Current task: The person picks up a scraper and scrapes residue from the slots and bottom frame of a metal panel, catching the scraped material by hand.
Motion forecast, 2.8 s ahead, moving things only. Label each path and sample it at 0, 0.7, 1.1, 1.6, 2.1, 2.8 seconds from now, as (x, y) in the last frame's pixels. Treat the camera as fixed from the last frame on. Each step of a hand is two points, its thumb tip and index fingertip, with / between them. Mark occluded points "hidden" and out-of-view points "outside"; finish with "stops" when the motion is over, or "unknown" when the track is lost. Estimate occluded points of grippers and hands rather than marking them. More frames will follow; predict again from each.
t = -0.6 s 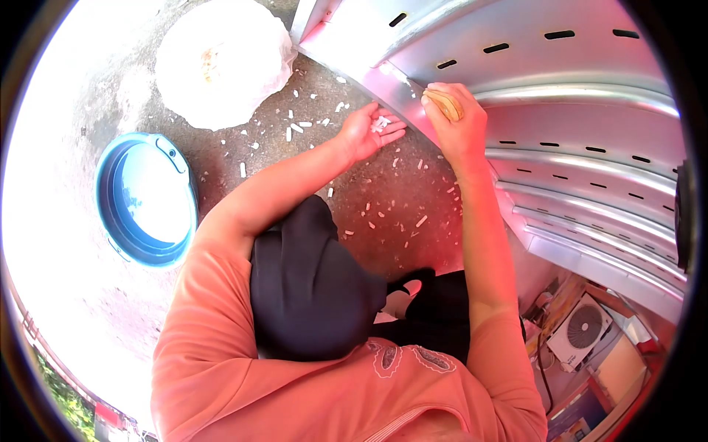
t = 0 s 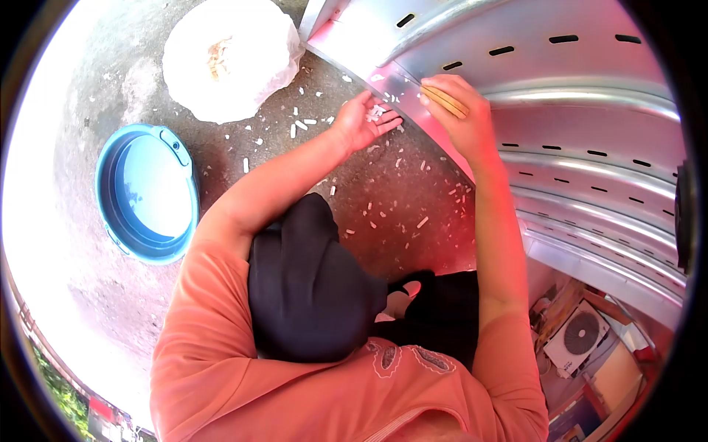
wooden-handled scraper: (437, 97) (437, 116) (387, 58) (398, 93) (438, 114) hidden
handful of white residue scraps: (376, 113) (382, 125) (346, 102) (347, 104) (257, 50) hidden
left hand: (371, 91)/(389, 94) (378, 100)/(398, 112) (336, 78)/(359, 83) (341, 81)/(360, 87) (250, 14)/(284, 17) (219, 26)/outside
right hand: (428, 102)/(428, 86) (428, 116)/(430, 102) (376, 60)/(379, 45) (387, 94)/(387, 78) (425, 118)/(427, 104) (445, 182)/(447, 178)

